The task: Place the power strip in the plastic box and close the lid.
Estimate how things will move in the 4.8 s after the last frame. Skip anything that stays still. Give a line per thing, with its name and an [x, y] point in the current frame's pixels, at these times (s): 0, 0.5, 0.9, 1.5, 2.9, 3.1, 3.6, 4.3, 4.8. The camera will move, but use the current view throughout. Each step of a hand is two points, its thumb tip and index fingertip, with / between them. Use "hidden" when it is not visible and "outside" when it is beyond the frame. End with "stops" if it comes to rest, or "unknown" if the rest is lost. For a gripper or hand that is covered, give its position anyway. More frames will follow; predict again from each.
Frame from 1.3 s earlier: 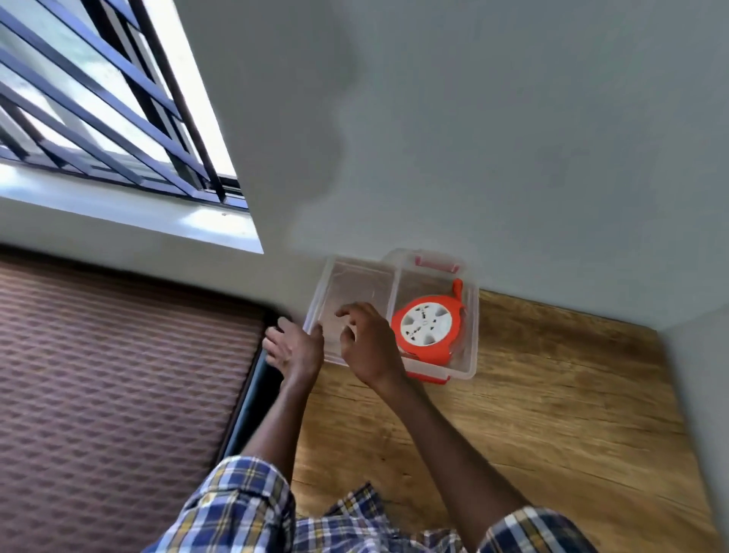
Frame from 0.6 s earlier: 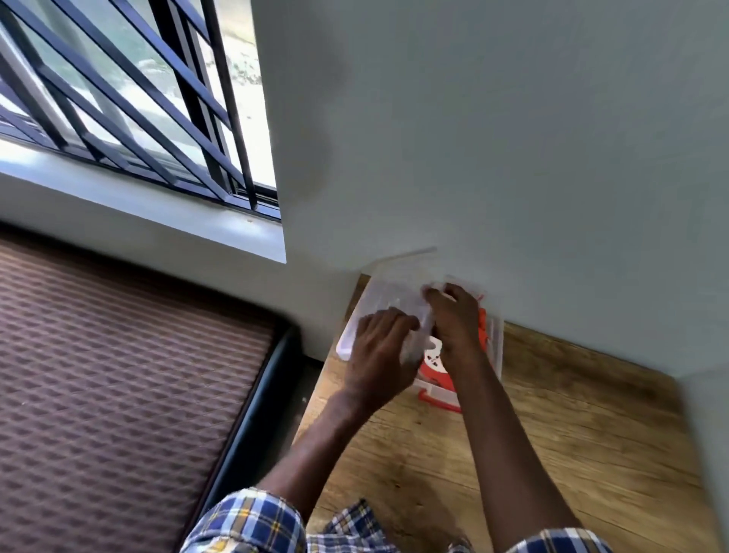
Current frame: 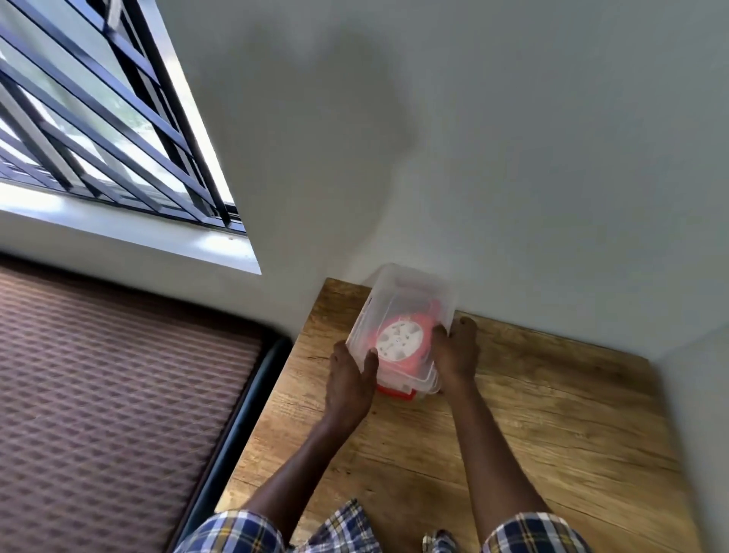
clear plastic lid: [402, 326] [445, 361] [479, 403] [480, 423] [495, 416] [498, 416] [494, 412] stops
clear plastic box with red latches: [406, 337] [437, 364] [475, 405] [478, 431] [493, 423] [497, 423] [495, 421] [497, 416] [487, 418]
round red and white power strip: [401, 340] [426, 365] [460, 398] [467, 416] [478, 415] [478, 416] [477, 411] [473, 407] [454, 403]
left hand: [374, 347]/[351, 340] [396, 362]/[384, 345] [434, 372]/[438, 358] [428, 378]/[416, 370] [431, 401]/[418, 393] [434, 400]/[422, 383] [441, 395]/[428, 369] [446, 393]/[436, 409] [436, 392]/[418, 391]
right hand: [439, 327]/[448, 326] [470, 370]/[474, 359] [533, 401]/[556, 382] [554, 421]/[564, 416] [569, 413]/[576, 408] [571, 426]/[568, 434] [574, 427]/[569, 432] [492, 396]/[507, 365] [428, 450]/[435, 358]

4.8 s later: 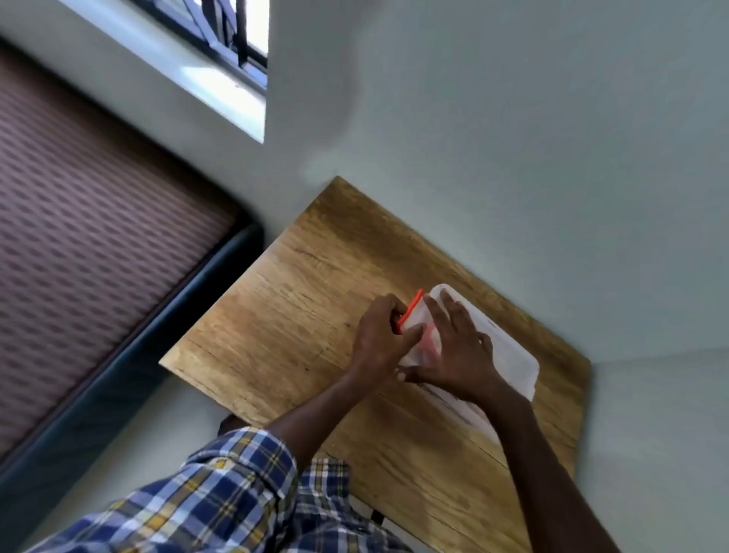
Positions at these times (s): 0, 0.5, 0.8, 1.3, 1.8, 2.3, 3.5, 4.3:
clear plastic lid: [469, 356] [462, 365] [470, 367] [471, 361] [458, 363] [462, 365] [453, 350] [368, 251]
clear plastic box with red latches: [466, 363] [460, 371] [468, 373] [466, 368] [454, 370] [457, 370] [450, 353] [366, 255]
round red and white power strip: [434, 341] [451, 360] [453, 359] [463, 366] [456, 367] [458, 367] [443, 343] [359, 260]
left hand: [423, 325]/[407, 319] [419, 328]/[401, 321] [417, 330]/[406, 326] [482, 336]/[490, 308] [539, 372]/[525, 371] [550, 379]/[526, 374] [488, 305]/[491, 298] [340, 231]/[349, 217]
right hand: [398, 373]/[433, 294] [422, 342]/[411, 294] [425, 342]/[422, 299] [510, 384]/[548, 397] [522, 389]/[506, 404] [515, 391]/[517, 403] [484, 384]/[486, 393] [397, 267]/[407, 254]

